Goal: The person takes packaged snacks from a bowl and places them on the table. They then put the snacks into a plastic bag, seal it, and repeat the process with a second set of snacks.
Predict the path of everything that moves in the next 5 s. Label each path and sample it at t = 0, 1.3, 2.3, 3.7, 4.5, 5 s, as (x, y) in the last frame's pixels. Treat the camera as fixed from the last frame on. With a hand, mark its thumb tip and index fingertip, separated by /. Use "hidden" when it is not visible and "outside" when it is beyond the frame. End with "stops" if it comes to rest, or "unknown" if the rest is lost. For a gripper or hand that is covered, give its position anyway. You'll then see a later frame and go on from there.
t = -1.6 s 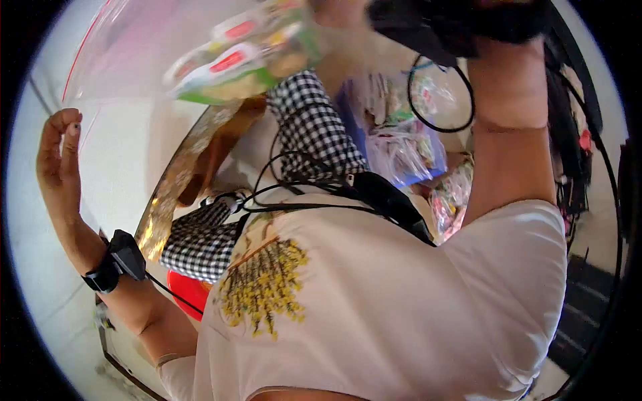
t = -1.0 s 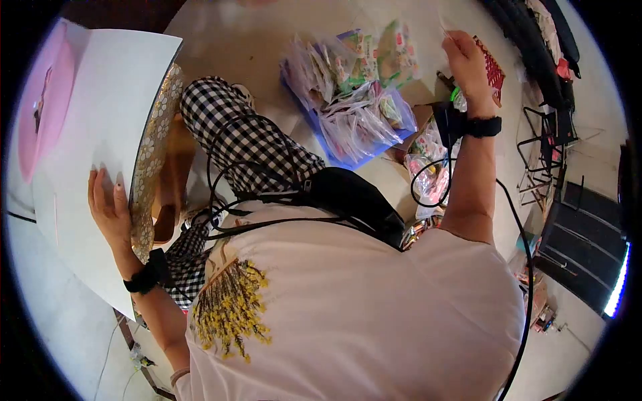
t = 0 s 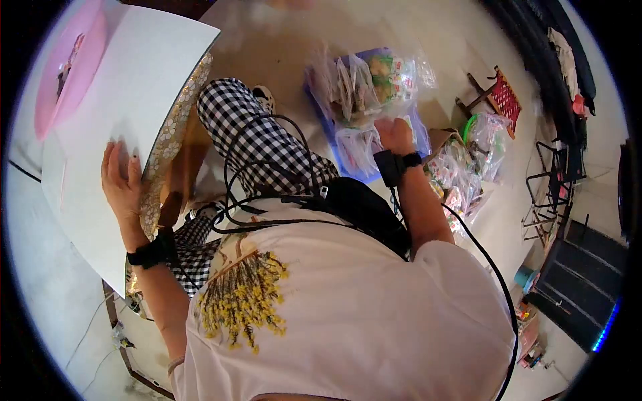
packaged dark drumstick: hidden (39, 126) (65, 101) hidden (79, 173) (79, 173)
left hand: (131, 157)/(119, 142) (99, 198)/(83, 191) (95, 195)/(80, 190) (91, 199)/(79, 197) stops

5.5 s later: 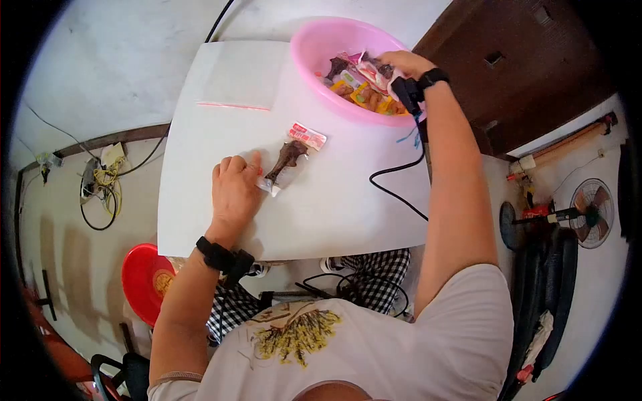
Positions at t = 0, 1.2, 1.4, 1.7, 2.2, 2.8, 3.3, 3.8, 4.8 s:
packaged dark drumstick: (384, 72) (323, 172) stops
packaged dark drumstick: (337, 67) (337, 67) (337, 67) (334, 70) (357, 29) (386, 168) (362, 173) stops
purple and white snack packet: hidden hidden hidden hidden (372, 72) (372, 72) (368, 72) (394, 26) (455, 46)
red snack packet: hidden hidden hidden hidden hidden hidden hidden (372, 76) (433, 62)
right hand: (379, 62)/(376, 67) (342, 57)/(338, 42) (346, 72)/(332, 54) (345, 67)/(328, 57) (377, 22)/(376, 19) (399, 144)/(392, 141) (379, 76)/(386, 58) (388, 40)/(390, 42) (461, 70)/(452, 60)

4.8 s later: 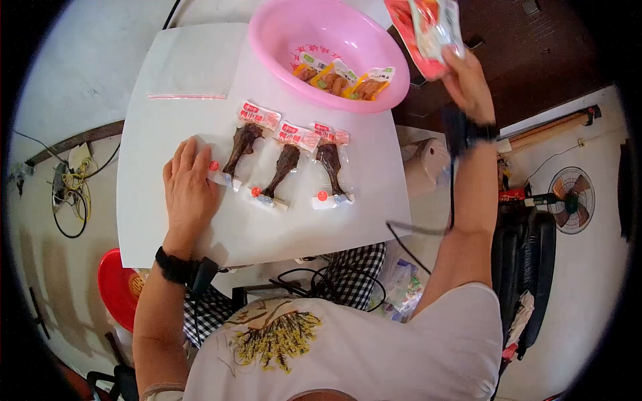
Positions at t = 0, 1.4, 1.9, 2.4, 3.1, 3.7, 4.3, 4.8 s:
purple and white snack packet: (436, 25) (375, 157) stops
red snack packet: (411, 40) (357, 179) stops
clear zip bag with red seal: (193, 66) (193, 66) (183, 106) (171, 197) (196, 231) (226, 228) (232, 229) (239, 227)
left hand: (204, 174)/(204, 148) (190, 112)/(189, 93) (155, 123)/(158, 122) (151, 204)/(149, 200) (225, 272)/(223, 264) (243, 258)/(237, 259) (249, 256)/(242, 255) (247, 254)/(240, 257)
right hand: (442, 51)/(432, 40) (389, 207)/(396, 196) (391, 207)/(393, 201) (398, 218)/(402, 210) (235, 256)/(234, 256) (254, 249)/(248, 253) (262, 253)/(261, 255) (265, 249)/(265, 255)

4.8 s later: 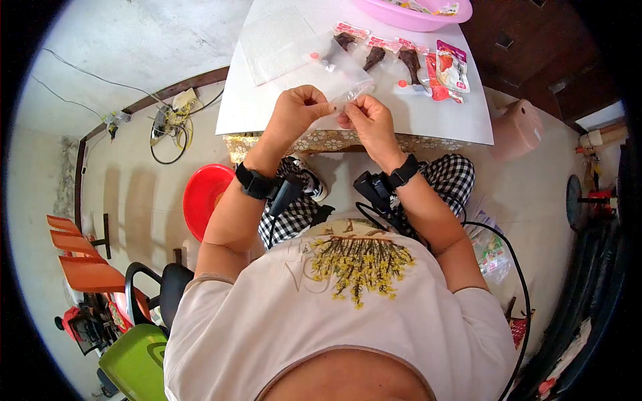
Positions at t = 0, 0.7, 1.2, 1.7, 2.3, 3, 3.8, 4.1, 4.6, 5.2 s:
packaged dark drumstick: (340, 43) (340, 43) (341, 41) (327, 41) (246, 56) (269, 9) (271, 123) (283, 137) (275, 111) (278, 100)
clear zip bag with red seal: (326, 78) (351, 66) (367, 59) (358, 69) (355, 64) (357, 57) (329, 69) (277, 88) (266, 101) (278, 96)
left hand: (330, 106)/(324, 108) (318, 102)/(323, 91) (332, 60)/(312, 47) (318, 40)/(315, 48) (232, 70)/(238, 71) (254, 17)/(259, 20) (237, 138)/(241, 121) (250, 146)/(256, 136) (246, 129)/(233, 116) (258, 139)/(248, 120)
right hand: (346, 104)/(346, 111) (378, 96)/(377, 90) (399, 95)/(401, 93) (395, 98)/(396, 94) (395, 96)/(394, 92) (393, 99)/(393, 96) (346, 91)/(350, 91) (316, 105)/(318, 102) (282, 139)/(279, 133) (296, 139)/(295, 134)

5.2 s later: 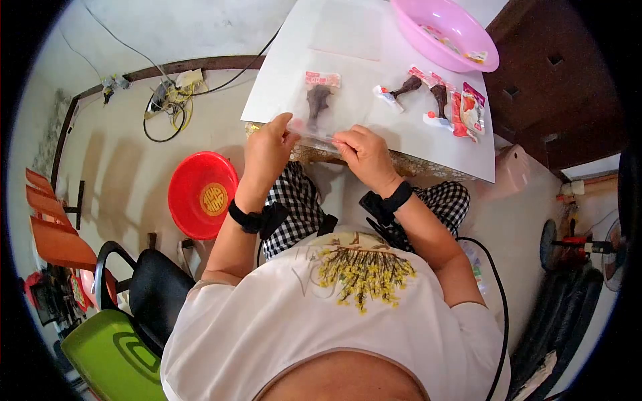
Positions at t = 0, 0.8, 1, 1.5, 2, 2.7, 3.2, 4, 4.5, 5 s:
packaged dark drumstick: (318, 101) (319, 94) (318, 95) (317, 79) (323, 72) stops
packaged dark drumstick: (407, 87) (407, 87) (407, 87) (407, 87) (407, 87) (399, 85) (266, 145) (315, 120) (353, 91) (359, 81)
clear zip bag with red seal: (331, 98) (340, 90) (339, 93) (339, 89) (346, 90) (335, 87) (339, 95) (337, 91) (352, 84) (362, 84)
left hand: (294, 136)/(288, 113) (318, 139)/(325, 119) (318, 135)/(322, 119) (311, 111)/(315, 105) (321, 123)/(335, 95) (389, 97)/(383, 83) (238, 167)/(246, 157) (294, 142)/(303, 138) (337, 103)/(343, 99) (336, 133)/(341, 125)
right hand: (338, 144)/(338, 139) (349, 140)/(349, 136) (354, 139)/(353, 134) (353, 138)/(352, 134) (347, 137)/(346, 134) (342, 146)/(343, 141) (345, 132)/(348, 133) (339, 138)/(338, 129) (345, 136)/(345, 124) (359, 132)/(362, 127)

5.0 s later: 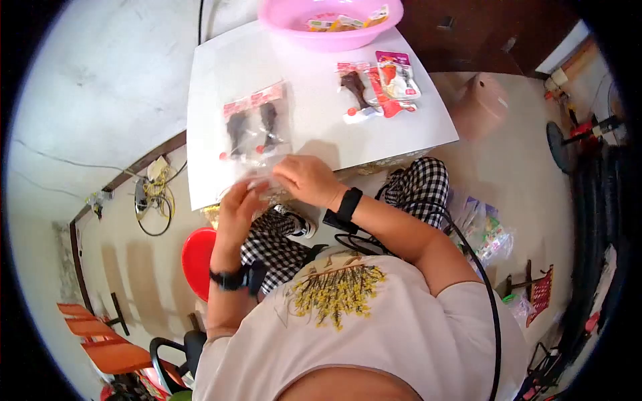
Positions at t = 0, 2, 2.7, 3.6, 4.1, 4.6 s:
packaged dark drumstick: (354, 88) (339, 105) (342, 107) (223, 243) (236, 188) (244, 186)
clear zip bag with red seal: (257, 133) (254, 137) (252, 137) (232, 158) (230, 145) (234, 146)
left hand: (258, 191)/(262, 180) (332, 136)/(316, 121) (331, 134)/(318, 118) (224, 266)/(220, 244) (240, 210)/(237, 199) (242, 207)/(246, 193)
right hand: (278, 179)/(278, 172) (284, 183)/(281, 175) (283, 191)/(282, 176) (259, 183)/(261, 179) (263, 170)/(259, 166) (262, 169)/(253, 166)

